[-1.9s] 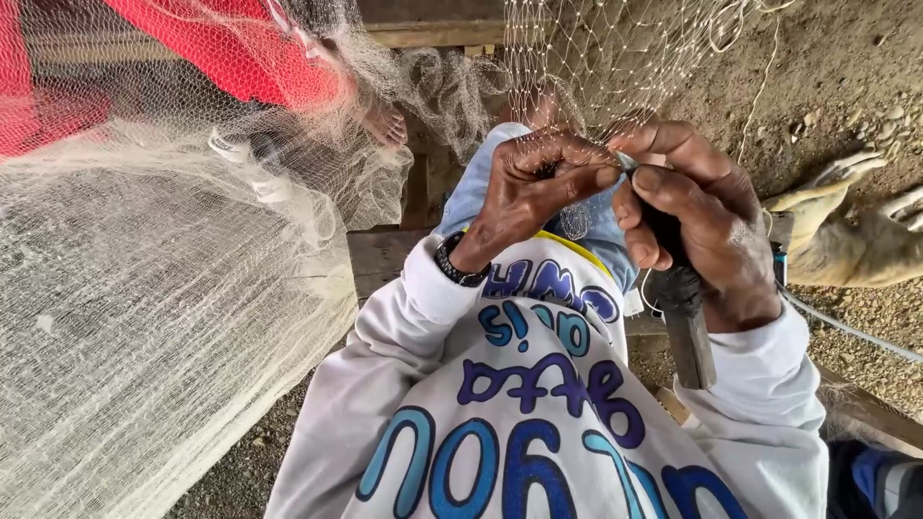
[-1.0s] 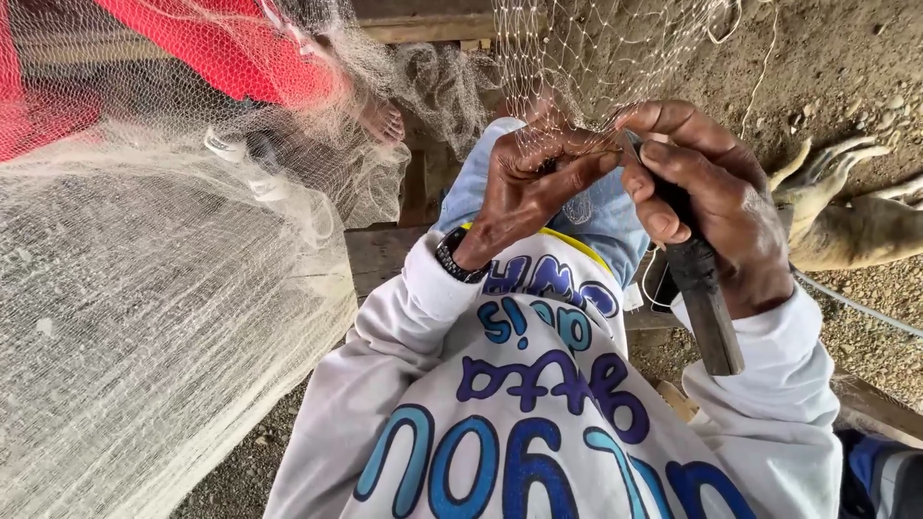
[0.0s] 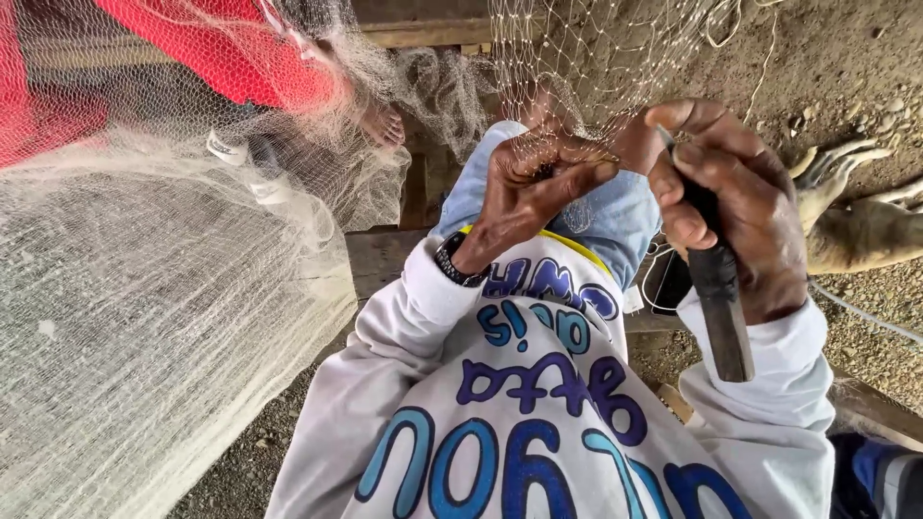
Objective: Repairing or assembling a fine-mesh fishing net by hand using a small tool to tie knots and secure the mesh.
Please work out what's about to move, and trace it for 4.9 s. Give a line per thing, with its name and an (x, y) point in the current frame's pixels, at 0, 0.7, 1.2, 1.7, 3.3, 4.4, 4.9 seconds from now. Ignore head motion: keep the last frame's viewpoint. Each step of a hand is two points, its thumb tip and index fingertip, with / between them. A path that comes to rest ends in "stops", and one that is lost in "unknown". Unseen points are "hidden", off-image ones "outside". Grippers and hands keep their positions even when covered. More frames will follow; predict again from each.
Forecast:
black-wrapped knife: (710, 259) (678, 273) (682, 270) (679, 271) (668, 275) stops
left hand: (609, 182)/(584, 199) (599, 200)/(602, 163) (526, 175)/(612, 162) (531, 177)/(618, 154) (593, 170)/(605, 163) (599, 174)/(605, 160) (602, 175)/(608, 159)
right hand: (682, 155)/(657, 123) (642, 173)/(618, 143) (643, 166)/(622, 143) (648, 176)/(627, 144) (633, 171)/(605, 143) stops

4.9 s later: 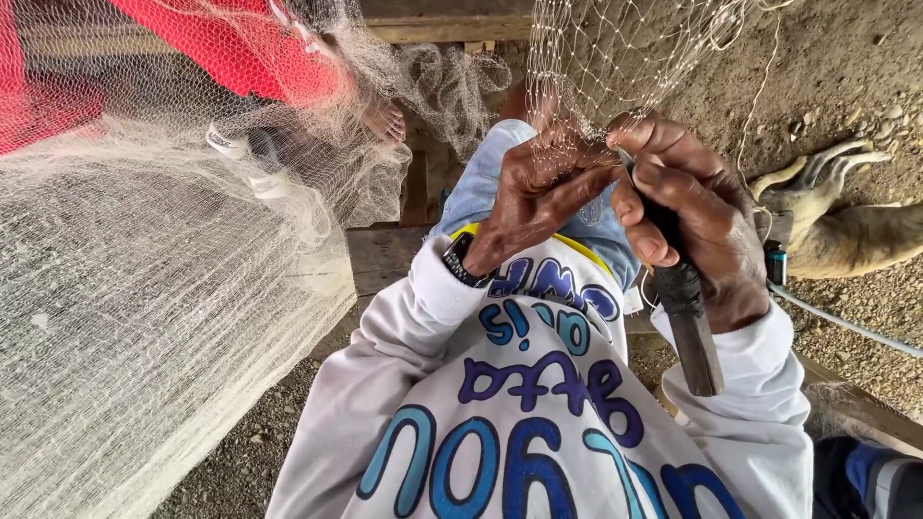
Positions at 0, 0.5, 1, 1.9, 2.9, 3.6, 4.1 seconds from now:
left hand: (609, 175)/(616, 159) (610, 177)/(617, 158) (609, 175)/(620, 155) (604, 170)/(614, 154) (598, 170)/(593, 135) (588, 170)/(598, 152) (587, 174)/(598, 153)

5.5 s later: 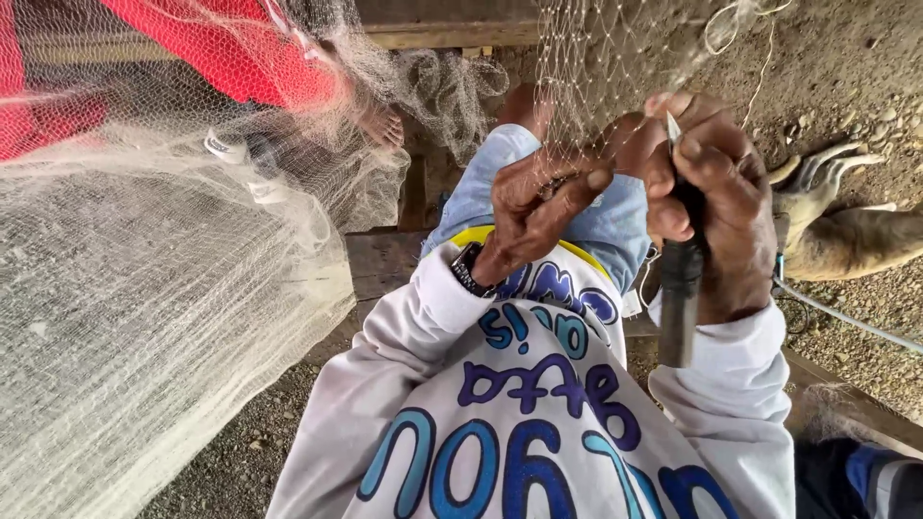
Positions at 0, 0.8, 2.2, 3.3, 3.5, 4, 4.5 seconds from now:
black-wrapped knife: (682, 245) (662, 238) (621, 225) (654, 280) (652, 279) (653, 273) (650, 271)
knotted white fishing net: (617, 69) (709, 79) (652, 53) (630, 66) stops
left hand: (600, 191)/(596, 166) (634, 65)/(716, 2) (602, 165)/(592, 106) (594, 172)/(604, 157) (594, 169)/(604, 156) (590, 166)/(599, 151) (594, 169)/(598, 145)
right hand: (686, 152)/(676, 140) (657, 170)/(671, 178) (628, 172)/(632, 155) (651, 187)/(630, 152) (638, 180)/(622, 152) (637, 171)/(622, 148) (637, 168)/(620, 145)

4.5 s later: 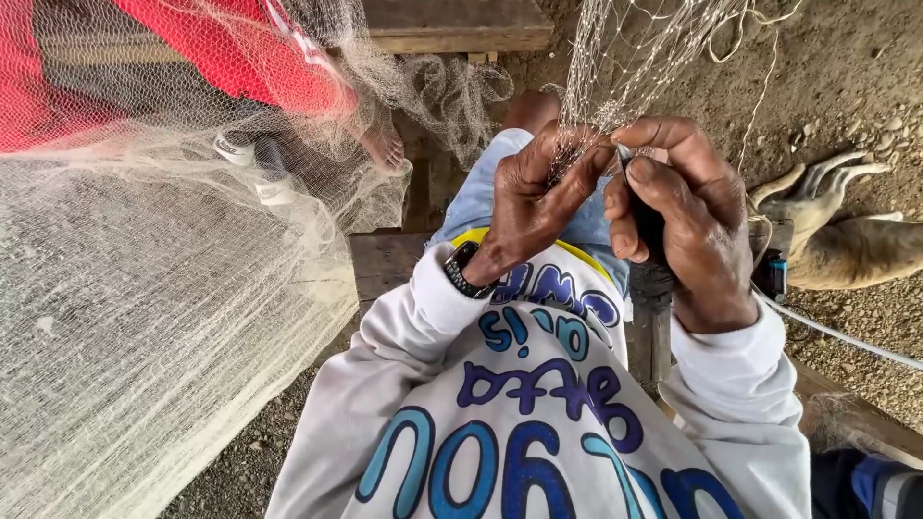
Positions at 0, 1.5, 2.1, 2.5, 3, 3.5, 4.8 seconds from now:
black-wrapped knife: (650, 265) (663, 269) (663, 269) (670, 273) (665, 271) (663, 274) (678, 273)
left hand: (596, 167)/(600, 143) (545, 165)/(606, 157) (540, 167)/(611, 155) (550, 169)/(609, 159) (547, 173)/(611, 160) (544, 167)/(617, 160) (537, 216)/(573, 152)

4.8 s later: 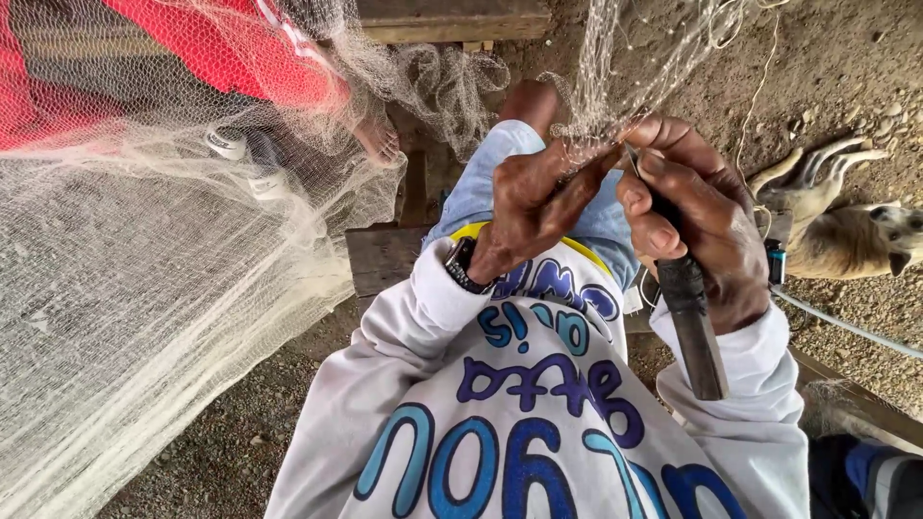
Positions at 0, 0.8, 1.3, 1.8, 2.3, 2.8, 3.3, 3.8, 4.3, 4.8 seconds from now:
black-wrapped knife: (679, 274) (669, 274) (666, 271) (679, 269) (698, 244) (673, 242) (698, 261) (675, 221) (621, 224) (644, 341)
knotted white fishing net: (632, 63) (630, 59) (631, 60) (640, 61) (626, 48) (703, 44) (824, 72) (694, 42) (672, 42) (631, 49)
left hand: (534, 214)/(571, 149) (544, 154)/(612, 157) (548, 153)/(613, 160) (593, 176)/(612, 162) (601, 166)/(598, 142) (615, 176)/(595, 151) outside (653, 132)/(653, 102) (607, 137)/(622, 101) (536, 148)/(614, 142)
right hand: (651, 165)/(632, 139) (638, 169)/(619, 140) (633, 168)/(621, 146) (665, 156)/(658, 150) (710, 148)/(694, 124) (680, 177)/(695, 146) (763, 187)/(765, 193) (710, 159)/(701, 156) (651, 163)/(639, 165) (701, 266)/(664, 265)

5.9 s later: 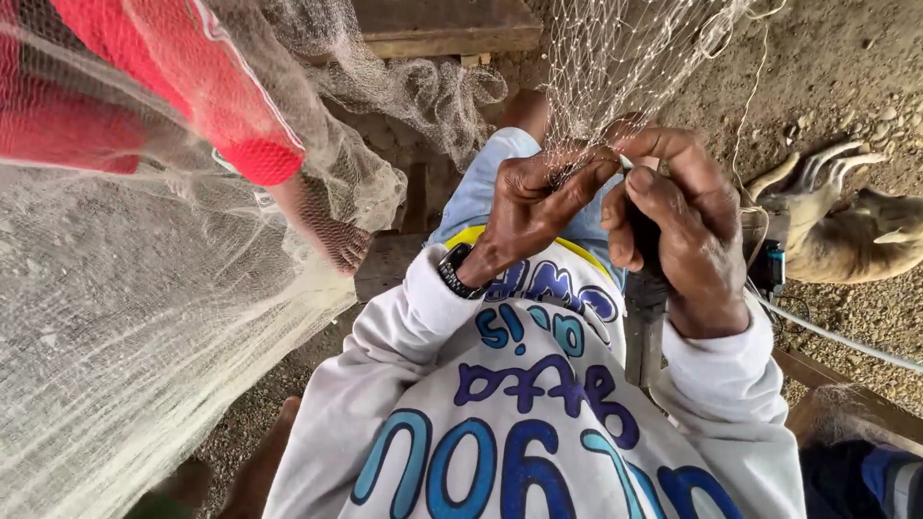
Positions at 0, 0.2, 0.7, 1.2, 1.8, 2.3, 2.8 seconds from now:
black-wrapped knife: (646, 271) (643, 270) (645, 271) (648, 268) (669, 263) (697, 254) (676, 258)
left hand: (583, 185)/(601, 160) (558, 186)/(600, 161) (560, 192)/(602, 165) (594, 181)/(609, 165) (589, 172)/(603, 153) (560, 178)/(610, 170) (527, 177)/(599, 169)
right hand: (637, 176)/(623, 158) (635, 174)/(623, 159) (636, 174)/(621, 157) (638, 172)/(621, 155) (634, 153)/(625, 140) (669, 156)/(655, 152) (669, 158)/(648, 143)

